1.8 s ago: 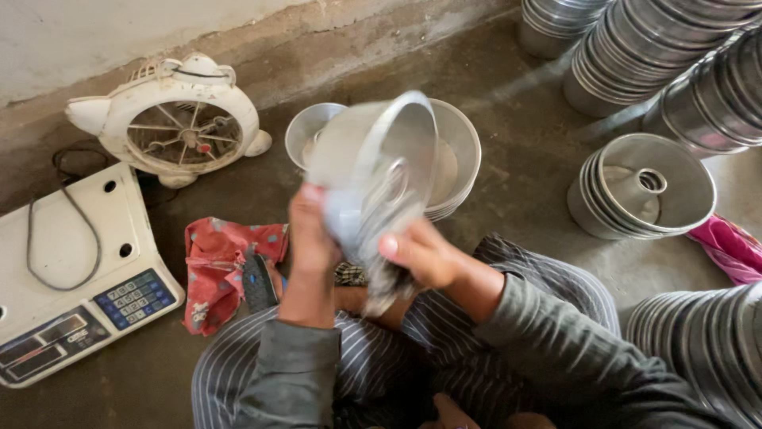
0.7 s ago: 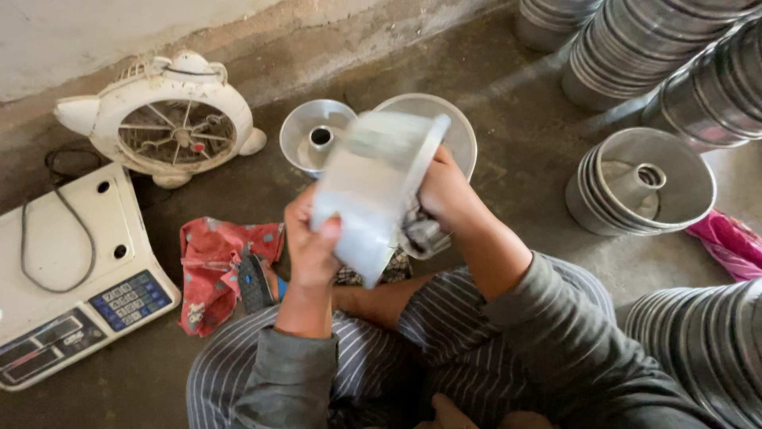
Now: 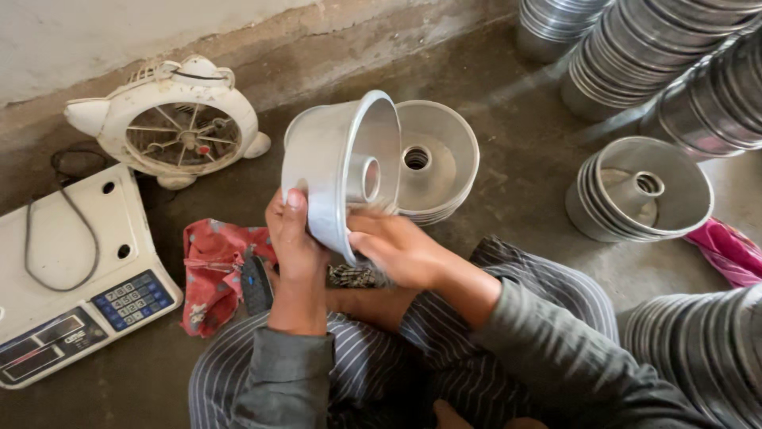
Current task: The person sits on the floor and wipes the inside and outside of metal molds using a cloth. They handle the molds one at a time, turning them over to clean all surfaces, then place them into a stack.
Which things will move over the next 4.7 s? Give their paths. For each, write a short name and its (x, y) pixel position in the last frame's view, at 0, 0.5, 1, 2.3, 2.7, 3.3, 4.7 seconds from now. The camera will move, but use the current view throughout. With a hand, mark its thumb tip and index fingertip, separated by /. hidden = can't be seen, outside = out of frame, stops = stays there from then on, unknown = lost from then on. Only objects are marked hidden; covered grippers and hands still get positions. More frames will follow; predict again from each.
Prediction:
checkered cloth: (371, 214) (441, 228) (495, 151) (414, 196) (431, 273) (459, 231) (493, 186)
aluminum tube cake mold: (345, 176) (375, 157) (392, 158) (340, 182) (376, 204) (353, 170) (654, 185)
left hand: (293, 197)/(318, 189) (237, 182)/(298, 169) (304, 185)/(346, 151) (267, 227)/(315, 184) (323, 270)/(342, 270) (256, 186)/(295, 154) (368, 186)/(356, 172)
right hand: (358, 238)/(338, 222) (398, 221)/(399, 201) (470, 166)/(482, 136) (421, 228)/(401, 190) (415, 219)/(400, 217) (452, 176)/(438, 175) (469, 174)/(484, 165)

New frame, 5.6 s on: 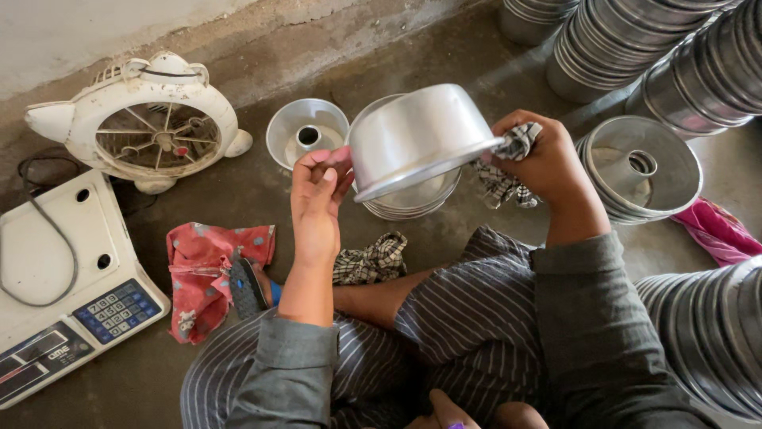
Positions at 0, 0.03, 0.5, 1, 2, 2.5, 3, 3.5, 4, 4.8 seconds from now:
checkered cloth: (506, 167) (506, 167) (508, 173) (500, 168) (375, 228) (360, 246) (371, 257) (357, 242) (381, 226) (363, 187)
aluminum tube cake mold: (423, 143) (423, 146) (421, 158) (419, 149) (353, 182) (353, 170) (339, 165) (353, 171) (347, 187) (304, 168)
left hand: (329, 172)/(325, 153) (329, 173)/(325, 154) (338, 177)/(335, 161) (355, 176)/(345, 155) (283, 216)/(308, 181) (297, 197)/(320, 176) (320, 191)/(319, 165) (259, 181)/(322, 159) (266, 199)/(319, 174) (248, 172)/(282, 144)
right hand: (482, 158)/(493, 140) (482, 161)/(492, 143) (488, 169)/(487, 151) (481, 159)/(489, 138) (364, 246)/(325, 226) (327, 276)/(322, 214) (332, 250)/(328, 207) (341, 259)/(325, 214) (392, 253)/(348, 242) (354, 208)/(343, 182)

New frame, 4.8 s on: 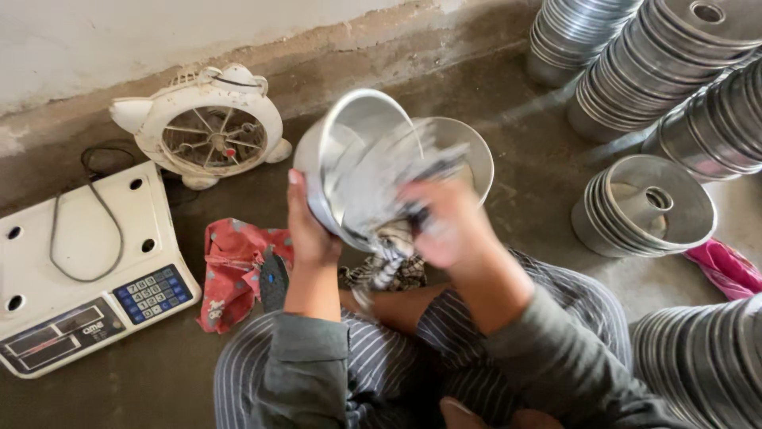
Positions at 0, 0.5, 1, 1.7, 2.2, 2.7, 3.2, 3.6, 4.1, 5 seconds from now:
checkered cloth: (399, 197) (377, 188) (420, 164) (397, 160) (489, 181) (435, 164) (436, 195) (375, 200) (488, 157) (511, 155)
aluminum tube cake mold: (357, 169) (373, 182) (327, 163) (358, 167) (379, 183) (348, 162) (389, 177) (360, 152) (382, 163) (411, 196)
left hand: (291, 177)/(322, 155) (315, 186)/(340, 177) (265, 187)/(292, 159) (326, 198)/(343, 187) (278, 179)/(318, 163) (276, 179)/(304, 163) (339, 194)/(344, 219) (319, 179)/(337, 179) (295, 198)/(326, 172) (315, 185)/(350, 174)
right hand: (387, 215)/(381, 190) (368, 197)/(354, 161) (462, 127)/(446, 122) (358, 241)/(353, 229) (452, 184)/(416, 169) (422, 191)/(430, 159) (428, 186)/(413, 178) (372, 249)/(362, 210) (467, 165)/(459, 168) (492, 164)/(463, 154)

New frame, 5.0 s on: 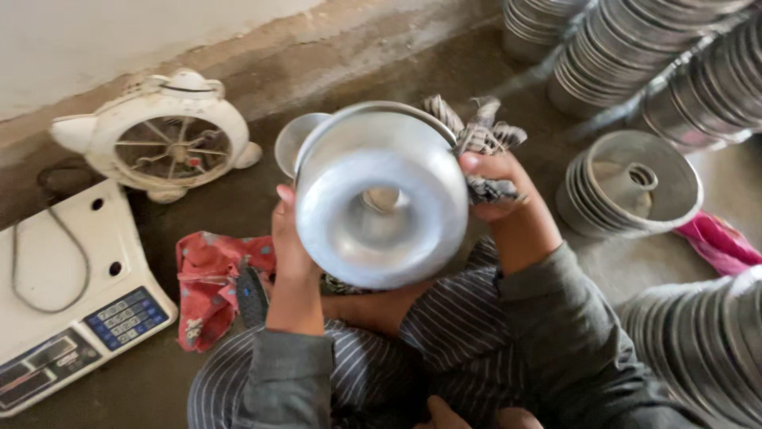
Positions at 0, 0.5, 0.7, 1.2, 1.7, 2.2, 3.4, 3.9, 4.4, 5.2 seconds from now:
checkered cloth: (486, 143) (601, 144) (608, 167) (522, 137) (473, 194) (481, 190) (504, 212) (493, 205) (389, 236) (374, 222)
aluminum tube cake mold: (381, 197) (663, 131) (658, 171) (652, 173) stops
aluminum tube cake mold: (416, 163) (416, 163) (416, 163) (405, 160) (401, 155) (410, 141) (421, 171) (422, 176) hidden (347, 172)
left hand: (284, 190)/(322, 174) (347, 189)/(337, 177) (363, 192)/(345, 176) (373, 188)/(354, 174) (369, 194)/(352, 178) (372, 182)/(354, 159) (369, 195)/(352, 205) (386, 211)/(363, 159) (342, 198)/(353, 178) (291, 182)/(308, 190)
right hand: (466, 154)/(437, 144) (598, 155)/(622, 145) (614, 183)/(629, 157) (530, 114)/(538, 113) (461, 170)/(467, 155) (475, 164)/(473, 144) (496, 194)/(480, 159) (480, 181)/(469, 146) (370, 230)/(380, 207) (369, 257)/(346, 229)

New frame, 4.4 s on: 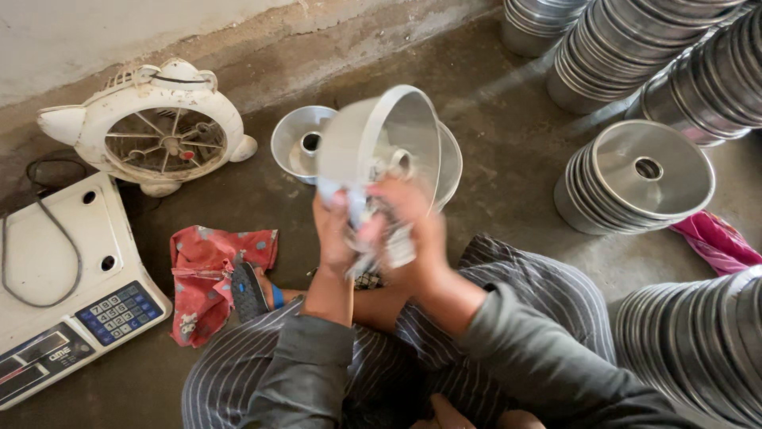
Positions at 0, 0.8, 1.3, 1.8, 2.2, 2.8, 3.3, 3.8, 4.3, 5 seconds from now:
checkered cloth: (387, 232) (372, 217) (368, 219) (368, 220) (365, 218) (353, 207) (354, 231) (370, 195) (391, 206) (398, 170)
aluminum tube cake mold: (381, 161) (341, 172) (351, 169) (336, 162) (344, 162) (362, 161) (346, 190) (372, 183) (354, 183) (357, 173)
left hand: (339, 193)/(350, 173) (288, 176)/(305, 184) (293, 181)/(319, 174) (265, 181)/(304, 163) (270, 185)/(303, 169) (299, 189)/(327, 174) (267, 190)/(307, 171) (297, 189)/(328, 171) (281, 202)/(292, 182) (318, 202)/(332, 192)
right hand: (368, 226)/(378, 203) (366, 252)/(343, 224) (364, 244)/(348, 217) (351, 235)/(340, 202) (353, 241)/(340, 212) (355, 239)/(339, 193) (371, 245)/(351, 221) (401, 191)/(386, 154) (385, 197)/(370, 183) (363, 225)/(343, 206)

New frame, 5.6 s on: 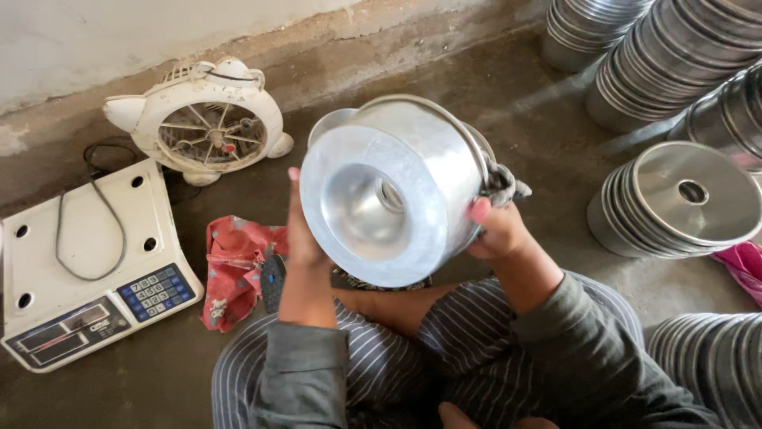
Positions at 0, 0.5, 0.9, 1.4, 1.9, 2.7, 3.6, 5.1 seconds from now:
checkered cloth: (500, 185) (430, 171) (446, 210) (403, 194) (481, 163) (551, 170) (642, 140) (519, 179)
aluminum tube cake mold: (393, 191) (369, 162) (406, 189) (406, 182) (380, 163) (416, 208) (722, 184) (722, 182)
aluminum tube cake mold: (474, 157) (474, 157) (474, 157) (474, 157) (474, 157) (474, 157) (474, 157) (454, 155)
left hand: (291, 176)/(330, 159) (288, 177)/(313, 163) (343, 222)/(365, 218) (400, 227)/(390, 214) (306, 199)/(338, 169) (321, 181)/(354, 174) (391, 186)/(376, 174) (356, 173)/(363, 172)
right hand: (478, 210)/(446, 171) (426, 214)/(435, 186) (442, 197)/(432, 177) (391, 250)/(396, 203) (475, 171)/(459, 163) (533, 181)/(521, 145) (656, 136)/(656, 137) (515, 177)/(520, 160)

